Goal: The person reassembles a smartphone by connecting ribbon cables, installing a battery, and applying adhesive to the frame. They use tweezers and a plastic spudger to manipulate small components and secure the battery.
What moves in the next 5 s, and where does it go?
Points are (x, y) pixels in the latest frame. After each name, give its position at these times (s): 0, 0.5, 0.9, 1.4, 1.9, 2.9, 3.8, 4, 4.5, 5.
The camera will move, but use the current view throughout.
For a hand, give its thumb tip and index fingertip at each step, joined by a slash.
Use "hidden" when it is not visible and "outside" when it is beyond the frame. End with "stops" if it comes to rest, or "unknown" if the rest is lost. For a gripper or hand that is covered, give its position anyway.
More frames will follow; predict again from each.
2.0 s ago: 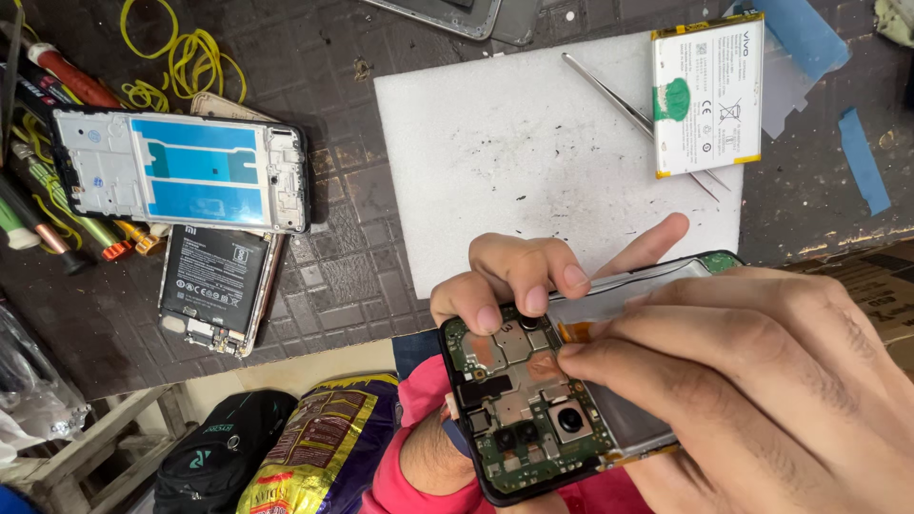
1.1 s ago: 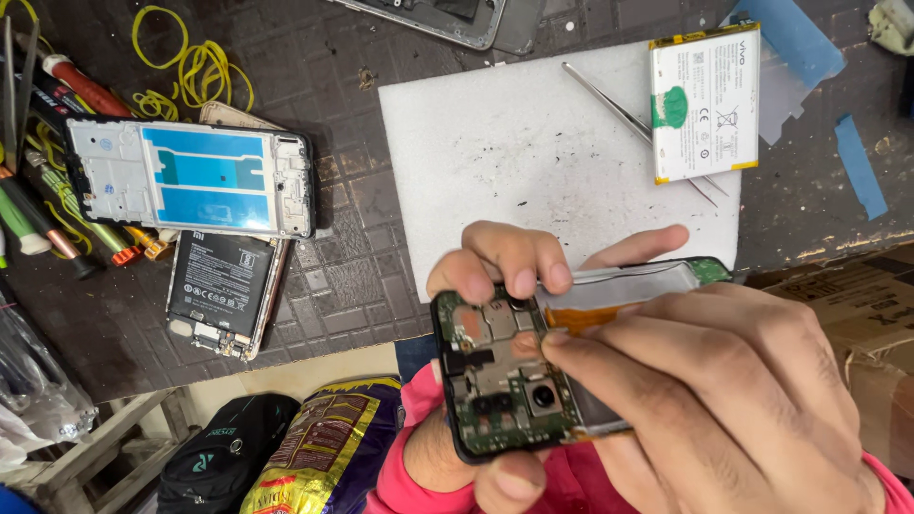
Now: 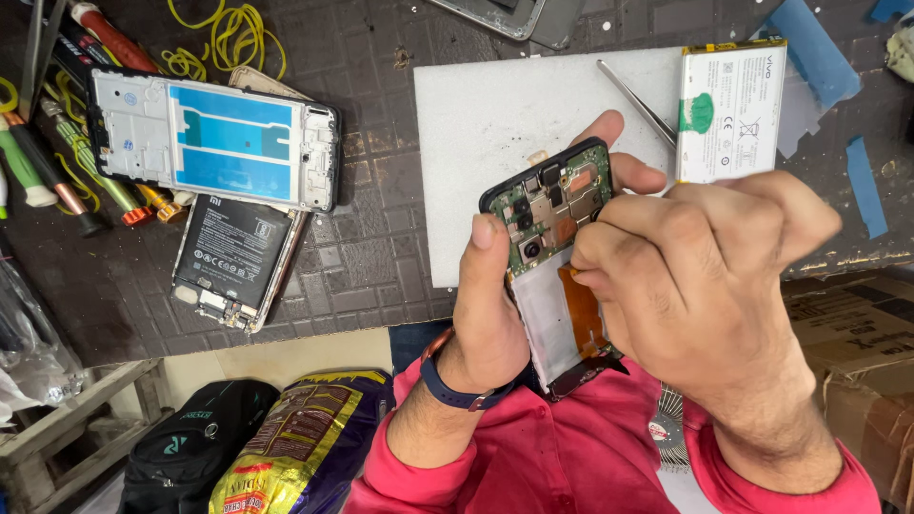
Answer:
opened smartphone with exposed circuit board: (561, 264) (556, 256) (554, 251) (560, 255) (540, 246) (579, 254) (722, 348) (815, 262) (732, 209) (737, 237)
orange ribbon cable: (581, 307) (570, 295) (569, 293) (574, 299) (596, 294) (609, 307) hidden hidden hidden hidden
left hand: (474, 217)/(602, 141) (478, 196)/(593, 134) (483, 185)/(597, 128) (492, 181)/(600, 142) (455, 174)/(566, 131) (504, 298)/(606, 178) (558, 370)/(670, 251) (609, 335)/(701, 225) (649, 219)/(690, 157) (622, 229)/(694, 194)
right hand: (592, 239)/(599, 248) (569, 274)/(584, 237) (564, 264)/(577, 229) (572, 237)/(582, 227) (580, 284)/(619, 246) (617, 315)/(638, 281) (640, 351)/(689, 321) (673, 259)/(729, 235) (672, 223)/(729, 206) (650, 257)/(740, 214)

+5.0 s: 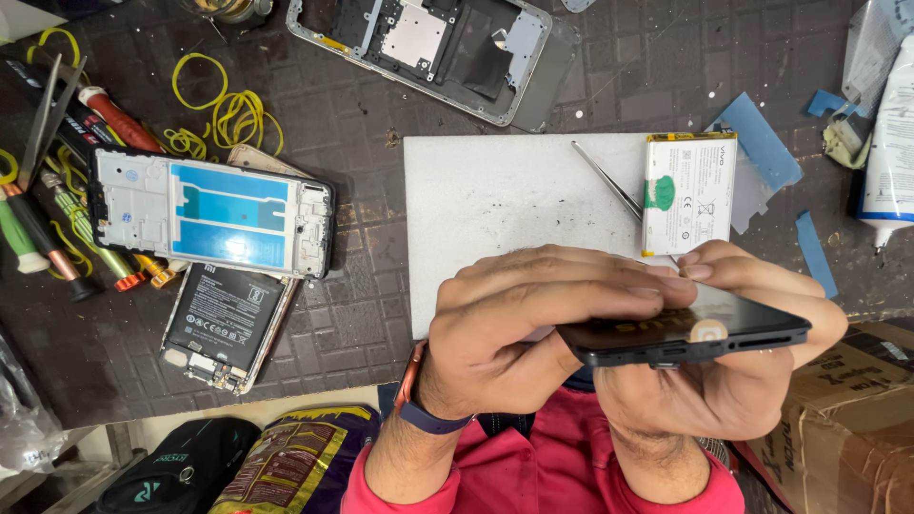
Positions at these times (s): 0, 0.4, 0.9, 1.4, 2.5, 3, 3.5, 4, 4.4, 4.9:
opened smartphone with exposed circuit board: (683, 328) (669, 303) (662, 282) (627, 259) (604, 244) (514, 261) (518, 348) (557, 398) (573, 409) (581, 420)
orange ribbon cable: hidden hidden hidden (633, 279) (596, 267) (563, 264) (544, 324) (541, 350) hidden hidden
left hand: (584, 313)/(642, 294) (607, 303)/(624, 262) (578, 293)/(609, 244) (569, 280)/(571, 224) (558, 279)/(563, 225) (493, 337)/(513, 186) (498, 441)/(470, 244) (501, 504)/(472, 294) outside/(483, 307) outside/(482, 337)
right hand: (609, 344)/(687, 301) (652, 337)/(720, 295) (623, 323)/(669, 321) (620, 286)/(644, 276) (574, 268)/(627, 266) (546, 274)/(607, 258) (574, 324)/(564, 303) (602, 442)/(561, 361) (587, 459)/(569, 373) (601, 472)/(573, 398)

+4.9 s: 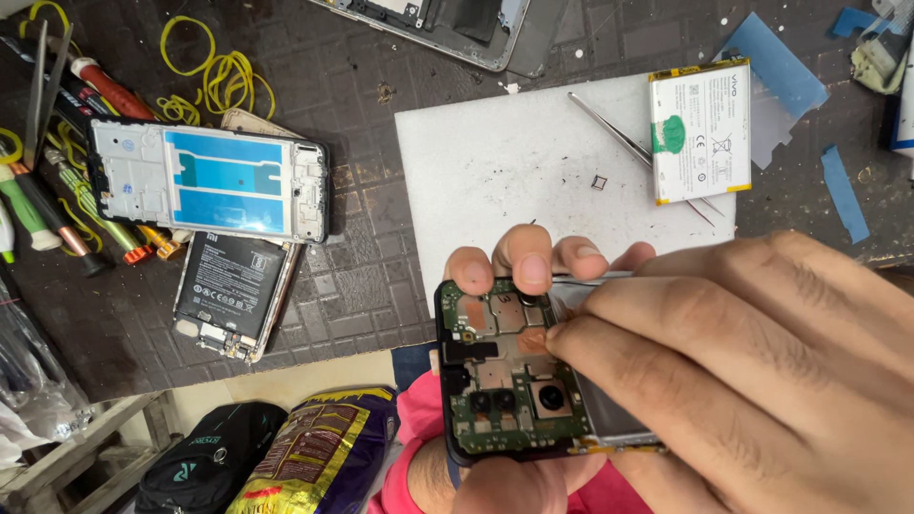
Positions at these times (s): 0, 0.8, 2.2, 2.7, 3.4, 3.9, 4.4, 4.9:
opened smartphone with exposed circuit board: (586, 364) (594, 364) (595, 361) (589, 366) (591, 368) (540, 368) (623, 274) (639, 295)
orange ribbon cable: hidden (581, 322) (602, 315) (616, 313) (619, 314) (587, 396) (646, 330) (652, 346)
left hand: (513, 465)/(482, 284) (516, 349)/(487, 293) (520, 377)/(492, 279) (534, 363)/(485, 287) (527, 394)/(496, 284) (306, 457)/(585, 144) (611, 326)/(591, 242) (637, 326)/(622, 292)
right hand: (609, 418)/(577, 340) (589, 392)/(570, 347) (593, 393)/(571, 353) (598, 382)/(570, 351) (597, 388)/(577, 331) (668, 338)/(690, 233) (689, 320)/(701, 284) (673, 360)/(712, 285)

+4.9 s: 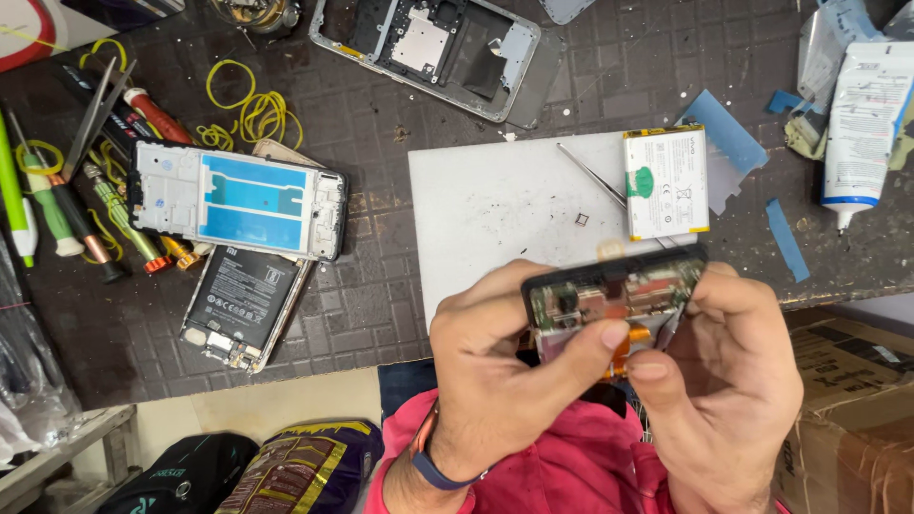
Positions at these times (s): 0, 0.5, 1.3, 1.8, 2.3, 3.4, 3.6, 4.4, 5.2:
opened smartphone with exposed circuit board: (614, 304) (686, 379) (699, 374) (586, 298) (570, 306) (542, 247) (540, 251) (549, 256) (551, 267)
orange ribbon cable: (626, 347) hidden hidden (615, 337) (601, 329) (546, 243) (545, 246) (568, 250) (570, 266)
white vivo battery: (665, 183) (665, 183) (665, 183) (665, 183) (665, 183) (655, 132) (649, 137) stops
metal tweezers: (610, 191) (610, 191) (610, 191) (610, 191) (610, 191) (572, 153) (571, 160) (578, 180) (599, 185)
left hand: (613, 330)/(600, 302) (653, 404)/(648, 344) (656, 393)/(652, 341) (590, 307)/(582, 255) (577, 290)/(559, 269) (451, 290)/(463, 246) (489, 292)/(493, 239) (520, 306)/(509, 248) (506, 320)/(516, 252)
right hand: (643, 355)/(673, 298) (686, 369)/(684, 341) (695, 349)/(690, 340) (635, 329)/(627, 286) (617, 320)/(612, 277) (564, 228)/(544, 196) (563, 232)/(534, 204) (595, 192)/(612, 180) (583, 204)/(592, 183)

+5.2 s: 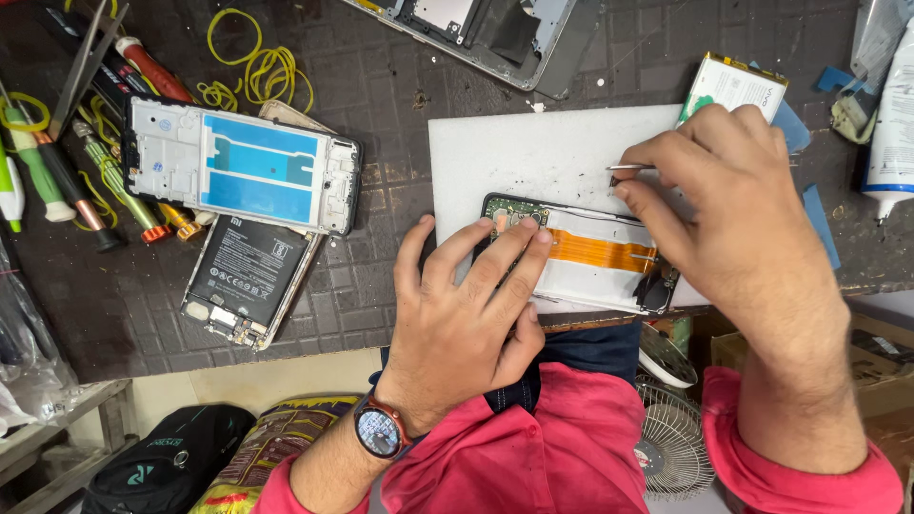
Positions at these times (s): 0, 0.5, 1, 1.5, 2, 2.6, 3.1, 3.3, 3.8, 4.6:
opened smartphone with exposed circuit board: (578, 253) (582, 257) (587, 239) stops
orange ribbon cable: (600, 253) (602, 256) (606, 231) (613, 230) stops
metal tweezers: (638, 167) hidden hidden hidden (757, 356) (693, 317) (779, 346) (694, 290) (760, 287) (768, 276)
right hand: (616, 186)/(628, 165) (615, 323)/(657, 211) (633, 298)/(661, 190) (592, 315)/(568, 242) (592, 316)/(601, 239) (611, 311)/(643, 244) (597, 300)/(617, 236) (654, 287)/(693, 231) (714, 252)/(724, 248) (714, 241)/(721, 220)

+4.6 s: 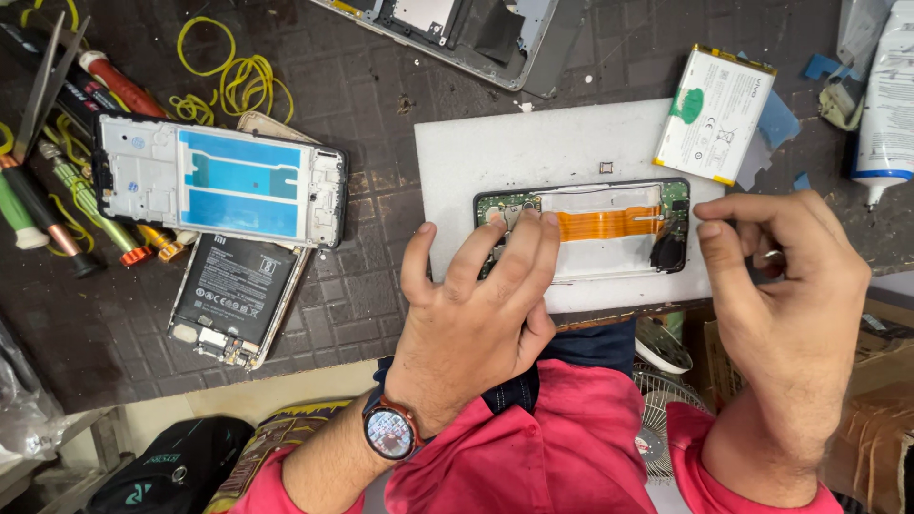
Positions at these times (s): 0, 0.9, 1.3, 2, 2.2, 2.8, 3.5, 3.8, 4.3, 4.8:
metal tweezers: (764, 257) (750, 238) (734, 223) (730, 241) (731, 225) (739, 214) (732, 199) (733, 197) (723, 214) (713, 231)
right hand: (707, 224)/(714, 202) (682, 226)/(693, 210) (691, 220)/(691, 217) (668, 246)/(692, 205) (671, 222)/(691, 212) (677, 218)/(689, 200) (680, 211)/(694, 201) (686, 212)/(697, 203) (643, 277)/(692, 208) (679, 246)/(699, 206)

